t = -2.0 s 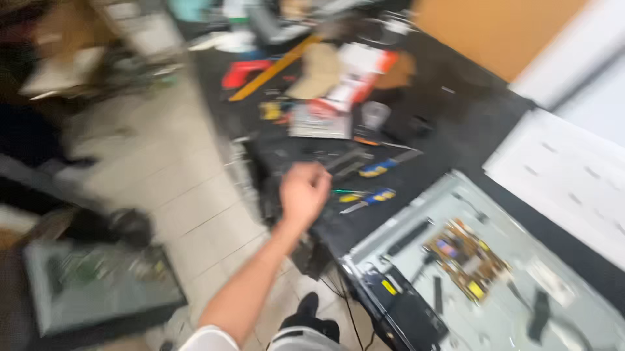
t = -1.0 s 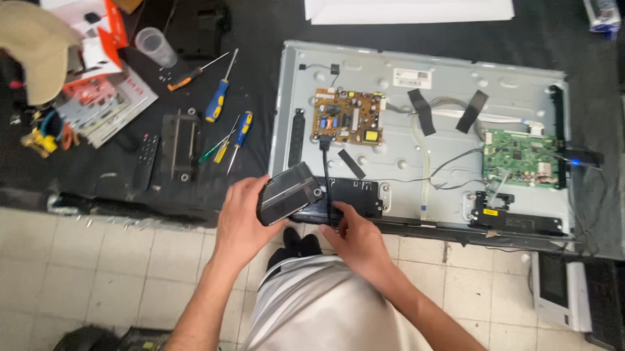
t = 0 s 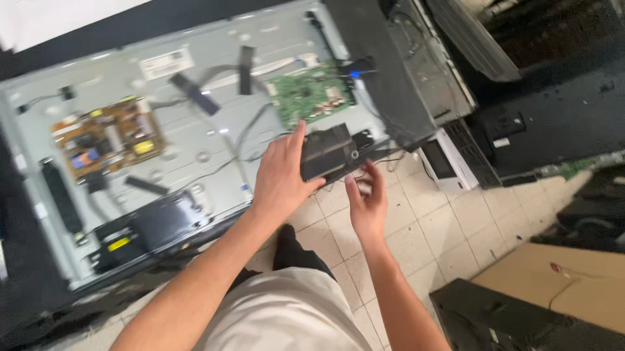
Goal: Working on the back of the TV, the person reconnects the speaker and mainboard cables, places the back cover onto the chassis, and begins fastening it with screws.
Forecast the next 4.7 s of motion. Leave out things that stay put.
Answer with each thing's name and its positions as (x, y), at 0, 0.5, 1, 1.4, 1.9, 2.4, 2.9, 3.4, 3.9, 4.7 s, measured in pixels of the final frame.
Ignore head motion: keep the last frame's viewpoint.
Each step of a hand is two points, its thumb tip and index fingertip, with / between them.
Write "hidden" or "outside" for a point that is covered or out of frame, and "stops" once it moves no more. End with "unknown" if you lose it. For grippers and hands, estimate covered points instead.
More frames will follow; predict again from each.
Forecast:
black TV speaker box: (326, 152) (347, 139) (338, 147) (331, 145) (335, 139) stops
small narrow circuit board on a wire: (295, 126) (295, 126) (295, 126) (295, 126) (294, 130) (239, 175) (266, 182) stops
left hand: (322, 183)/(302, 122) (343, 168)/(326, 113) (326, 181)/(311, 158) (311, 193)/(308, 171) (304, 128)/(285, 131) (235, 179)/(220, 186) (317, 118)/(310, 125) (324, 116)/(323, 124) (320, 122)/(323, 128) (323, 123)/(325, 130)
right hand: (348, 178)/(368, 162) (360, 157)/(372, 137) (360, 162)/(377, 135) (359, 152)/(369, 137) (361, 112)/(365, 122) (329, 118)/(334, 117) (326, 118)/(330, 116) (329, 124)/(328, 122) (338, 120)/(331, 116) (343, 148)/(329, 113)

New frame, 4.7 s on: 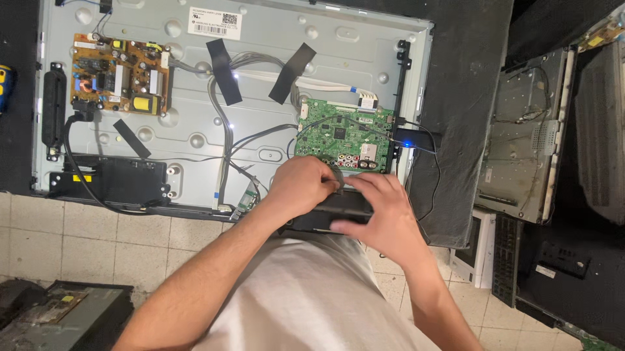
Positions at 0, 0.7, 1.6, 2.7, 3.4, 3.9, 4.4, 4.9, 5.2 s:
thin speaker wire with white plug: (203, 160) (203, 160) (203, 160) (203, 160) (203, 160) (189, 158) (179, 144) (184, 159) (210, 161)
black power cord: (84, 185) hidden (81, 187) (63, 148) (53, 154) stops
left hand: (337, 183)/(337, 187) (268, 176)/(271, 177) outside (63, 226)/(73, 167) (68, 221)/(73, 158) (61, 209)/(47, 187) (54, 203)/(32, 181) (49, 198)/(40, 178) (42, 191)/(31, 173)
right hand: (335, 225)/(345, 181) (331, 219)/(344, 177) (117, 218)/(136, 201) (37, 288)/(37, 230) (141, 216)/(143, 188) (107, 151)/(109, 149) (88, 150)/(99, 154) (177, 138)/(184, 137) (256, 123)/(268, 126)

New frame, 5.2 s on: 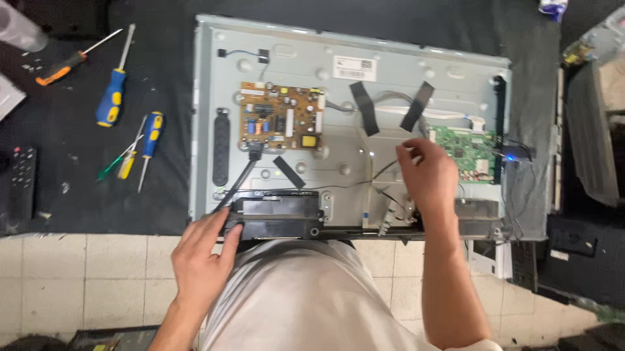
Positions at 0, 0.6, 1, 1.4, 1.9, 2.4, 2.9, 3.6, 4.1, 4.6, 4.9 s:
thin speaker wire with white plug: (352, 184) (354, 189) (354, 189) (384, 183) (398, 183) (401, 178) (452, 181) (371, 188) (380, 185) (386, 184) (388, 184)
right hand: (401, 149)/(404, 150) (392, 204)/(398, 206) (404, 214)/(406, 221) (399, 186)/(402, 179) (416, 169)/(436, 162) (426, 168)/(435, 172) (551, 166)/(529, 166) (267, 187)/(259, 185) (269, 185)/(264, 180) stops

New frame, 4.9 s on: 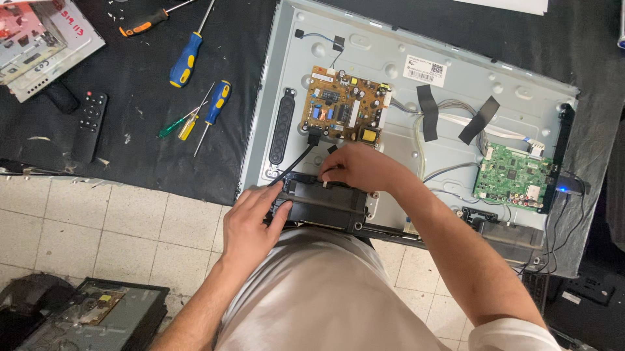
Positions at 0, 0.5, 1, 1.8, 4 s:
thin speaker wire with white plug: (439, 192) (438, 193) (430, 194) (410, 184) (410, 184)
left hand: (289, 203)/(284, 185) (290, 203)/(283, 185) (291, 208)/(284, 187) (250, 188)/(236, 212) (196, 219)/(204, 228)
right hand: (320, 173)/(316, 169) (325, 177)/(320, 175) (327, 181)/(324, 178) (345, 230)/(352, 208) (402, 279)/(403, 282)

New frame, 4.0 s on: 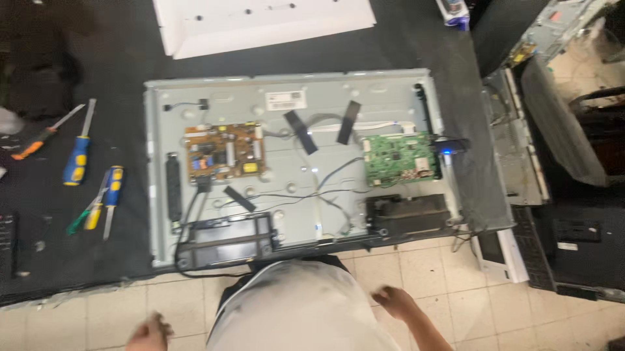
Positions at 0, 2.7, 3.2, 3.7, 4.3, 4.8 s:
right hand: (371, 293)/(377, 296) (448, 160)/(444, 144) (453, 160)/(447, 145) stops

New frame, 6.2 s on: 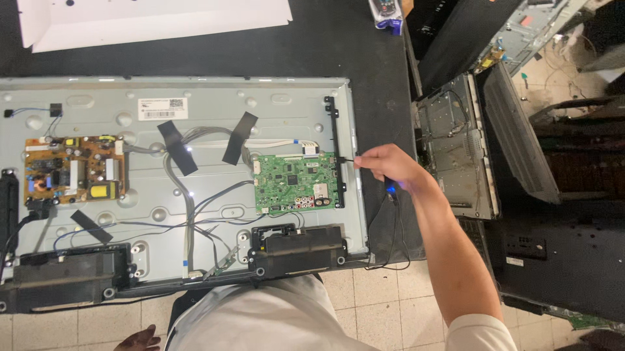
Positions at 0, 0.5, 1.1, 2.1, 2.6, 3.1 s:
black streaming stick with blue light and cable: (391, 185) (456, 215) outside outside outside outside
left hand: (154, 323)/(155, 335) (157, 333)/(161, 341) outside outside unknown
right hand: (356, 159)/(356, 168) (425, 175)/(423, 189) outside outside outside unknown

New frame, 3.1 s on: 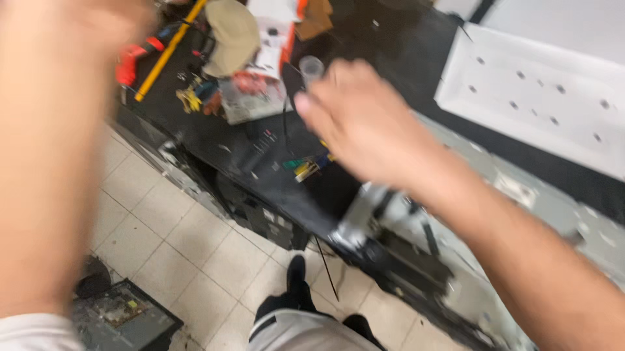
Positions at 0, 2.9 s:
black streaming stick with blue light and cable: (286, 112) (175, 75)
left hand: outside (145, 66)/(142, 53)

